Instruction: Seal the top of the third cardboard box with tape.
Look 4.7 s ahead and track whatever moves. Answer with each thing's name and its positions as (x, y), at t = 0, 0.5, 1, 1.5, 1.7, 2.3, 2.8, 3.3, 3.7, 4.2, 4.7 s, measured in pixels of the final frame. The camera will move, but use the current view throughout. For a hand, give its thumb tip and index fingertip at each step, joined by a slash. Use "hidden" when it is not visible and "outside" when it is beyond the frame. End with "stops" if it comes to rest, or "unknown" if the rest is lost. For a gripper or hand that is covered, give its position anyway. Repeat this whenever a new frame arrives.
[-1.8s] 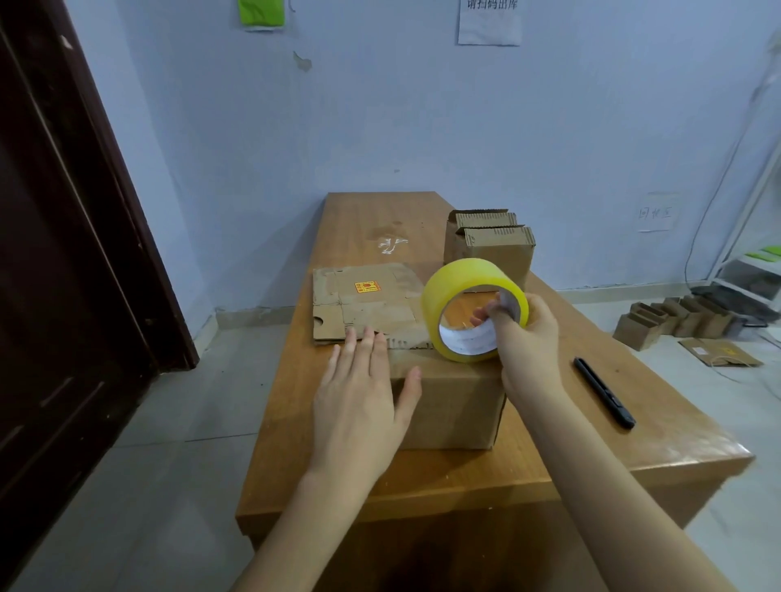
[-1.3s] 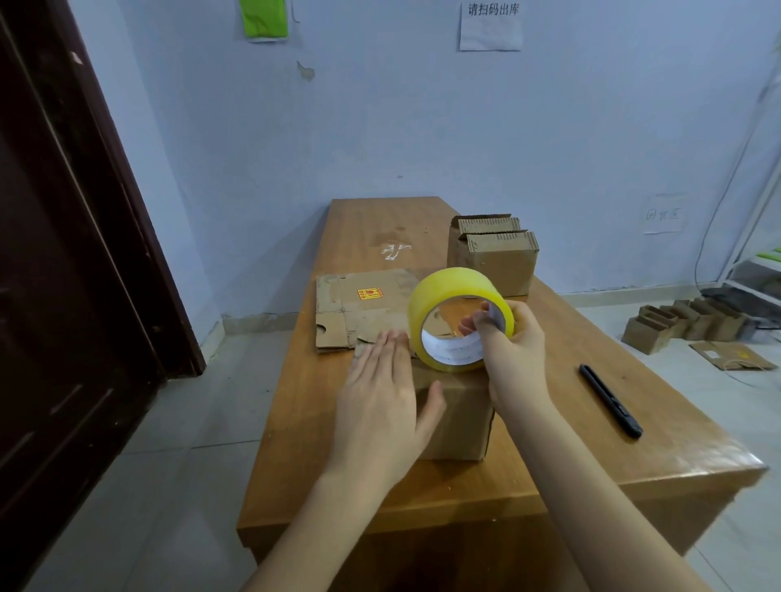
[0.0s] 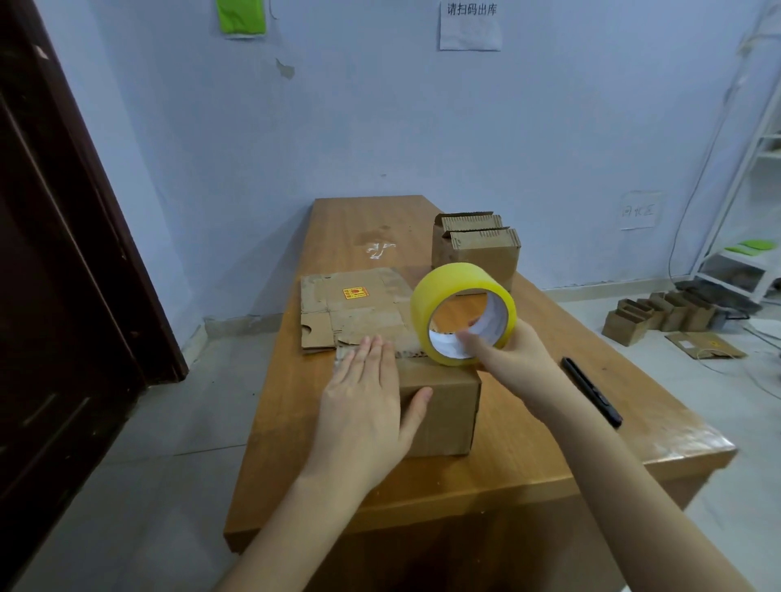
yellow tape roll: (463, 314) (493, 318) (491, 317) (502, 325) (500, 322) (509, 357) (515, 329) (511, 368) stops
left hand: (420, 378)/(377, 353) (416, 382)/(374, 351) (416, 380)/(375, 353) (416, 382)/(374, 350) (417, 381)/(377, 352) (416, 381)/(375, 356) (416, 385)/(377, 359) (432, 376)/(385, 309) (459, 391)/(439, 355) (486, 399)/(467, 314) (482, 404)/(467, 313)
right hand: (460, 323)/(463, 330) (494, 328)/(492, 314) (482, 333)/(476, 326) (494, 340)/(488, 334) (499, 329)/(492, 323) (505, 372)/(501, 369) (536, 332)/(535, 337) (506, 383)/(509, 397) (505, 388)/(508, 408) (500, 384)/(501, 352) (514, 318)/(511, 338)

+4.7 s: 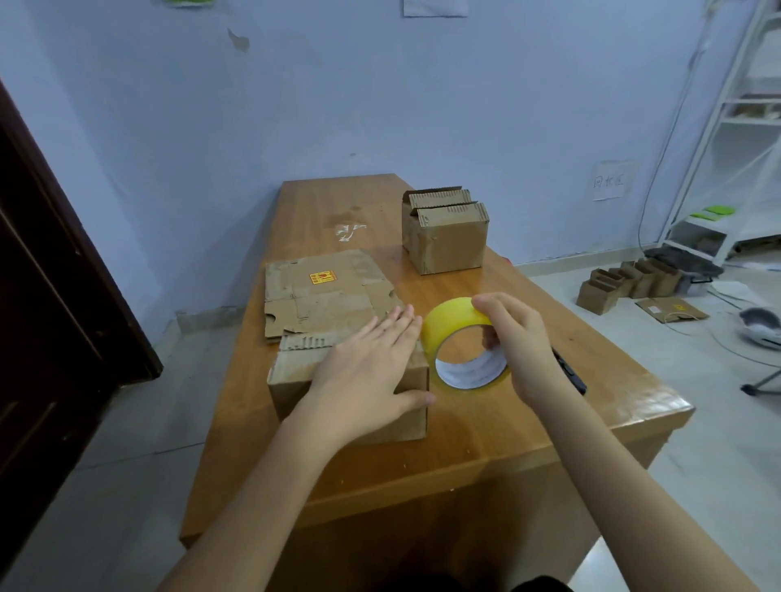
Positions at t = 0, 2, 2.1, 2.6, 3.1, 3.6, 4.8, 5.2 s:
yellow tape roll: (467, 344) (469, 377) stops
black utility knife: (567, 370) (567, 370) (567, 370) (544, 340) (522, 314) (473, 341) (510, 373) (556, 317)
left hand: (445, 385)/(428, 292) (430, 392)/(414, 293) (429, 390)/(416, 292) (434, 391)/(415, 291) (432, 394)/(414, 294) (430, 394)/(408, 295) (420, 401)/(405, 296) (421, 400)/(406, 295)

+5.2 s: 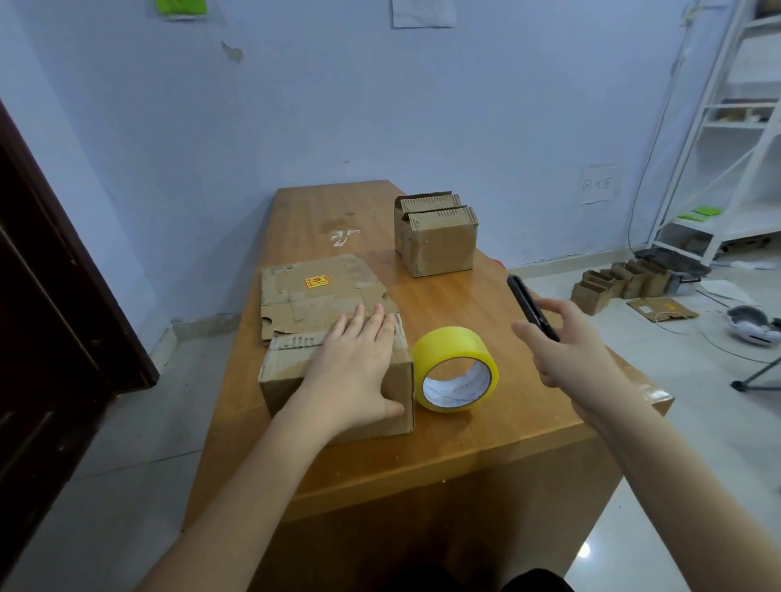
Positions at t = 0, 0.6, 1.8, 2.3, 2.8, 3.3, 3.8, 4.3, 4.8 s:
yellow tape roll: (455, 369) (455, 369) (469, 394) (477, 358) (498, 362) (486, 374) stops
black utility knife: (533, 310) (529, 352) (524, 370) stops
left hand: (412, 394)/(396, 295) (413, 392)/(398, 295) (414, 393)/(400, 294) (414, 397)/(422, 312) (419, 390)/(427, 348) (381, 332)/(384, 304) (306, 374)/(315, 329) (284, 375)/(253, 348) (288, 337)/(292, 317)
right hand: (521, 317)/(526, 303) (528, 352)/(543, 356) (422, 343)/(424, 350) (459, 324)/(471, 328) (433, 347)/(445, 304) (378, 335)/(368, 301) (368, 344)/(358, 313) (374, 339)/(391, 301) (319, 388)/(326, 384)

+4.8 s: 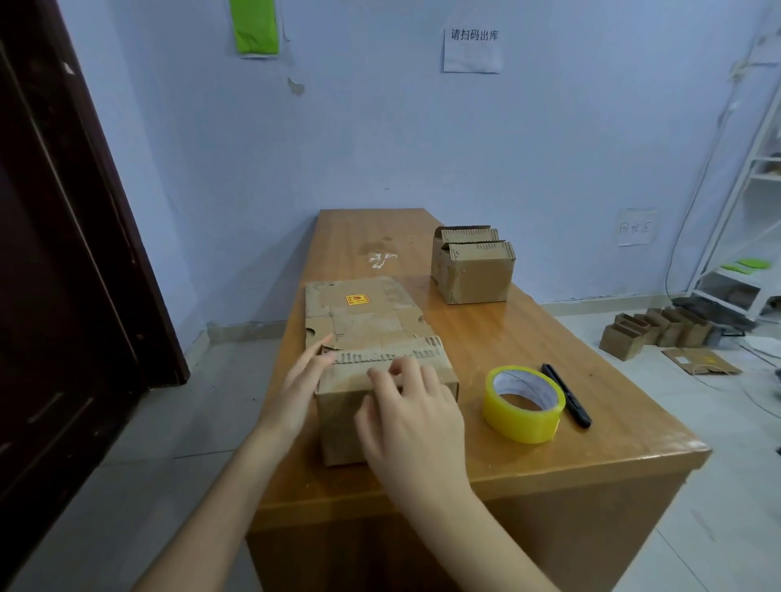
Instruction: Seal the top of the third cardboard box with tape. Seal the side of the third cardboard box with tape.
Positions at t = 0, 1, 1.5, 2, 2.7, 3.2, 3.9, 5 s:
yellow tape roll: (524, 403) (520, 405) (519, 381) (564, 380) (543, 362) (545, 360) (545, 361) (532, 393)
small closed cardboard box: (381, 398) (425, 383) (438, 383) stops
left hand: (341, 347)/(343, 330) (405, 409)/(376, 336) (410, 388)/(365, 315) (539, 329)/(515, 312) (461, 314)/(470, 312) (432, 309)/(454, 311) (459, 294)/(474, 327) (389, 311)/(387, 343)
right hand: (371, 396)/(375, 394) (489, 387)/(516, 342) (493, 383)/(517, 338) (556, 405)/(532, 321) (553, 347)/(553, 370) (553, 344)/(566, 375) (546, 338)/(582, 367) (493, 349)/(533, 372)

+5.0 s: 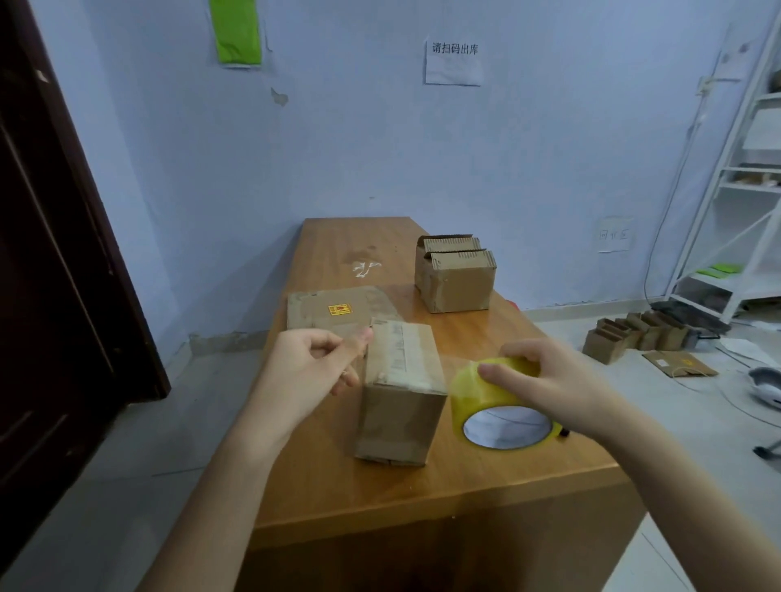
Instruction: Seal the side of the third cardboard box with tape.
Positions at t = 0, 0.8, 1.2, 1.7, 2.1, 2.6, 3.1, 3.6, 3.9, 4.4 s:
yellow tape roll: (505, 405) (488, 416) (485, 418) (487, 428) (481, 429) (484, 425) (465, 421) (478, 432) (470, 425) (470, 427)
small closed cardboard box: (402, 393) (402, 393) (402, 393) (385, 393) (381, 393) (388, 389) stops
left hand: (364, 324)/(363, 356) (351, 352)/(343, 386) (343, 361)/(350, 390) (345, 412)/(336, 398) (375, 421)/(348, 396) (371, 365)/(352, 319) (409, 413)/(417, 358) (401, 409)/(408, 373) (402, 410)/(412, 377) (400, 425)/(418, 396)
right hand: (469, 361)/(509, 382) (429, 372)/(459, 390) (424, 373)/(456, 392) (424, 382)/(466, 398) (420, 379)/(462, 398) (423, 380)/(467, 396) (457, 368)/(446, 372) (437, 408)/(435, 379) (424, 416)/(421, 376) (448, 421)/(451, 395)

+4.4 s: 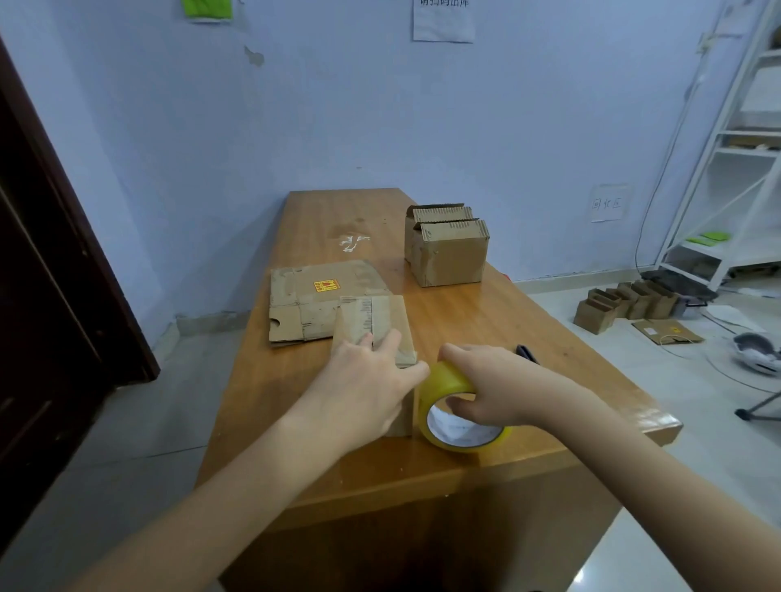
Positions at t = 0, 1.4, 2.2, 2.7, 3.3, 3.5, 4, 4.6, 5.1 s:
small closed cardboard box: (372, 365) (373, 364) (373, 364) (373, 361) (377, 356) (378, 354) (376, 346) (376, 352) (378, 357)
black utility knife: (526, 354) (526, 354) (526, 354) (538, 370) (510, 350) (508, 340) (499, 340) (475, 362) (468, 419)
left hand: (389, 406)/(409, 374) (399, 384)/(425, 350) (392, 393)/(413, 349) (401, 393)/(387, 359) (405, 371)/(401, 333) (410, 372)/(402, 349) (410, 383)/(404, 357) (370, 387)/(407, 337) (382, 344)/(423, 306)
right hand: (440, 400)/(443, 372) (473, 387)/(428, 351) (476, 429)/(473, 364) (539, 374)/(552, 372) (517, 364)/(486, 350) (493, 355)/(474, 353) (475, 343)/(456, 340) (463, 363)/(430, 359) (452, 408)/(420, 402)

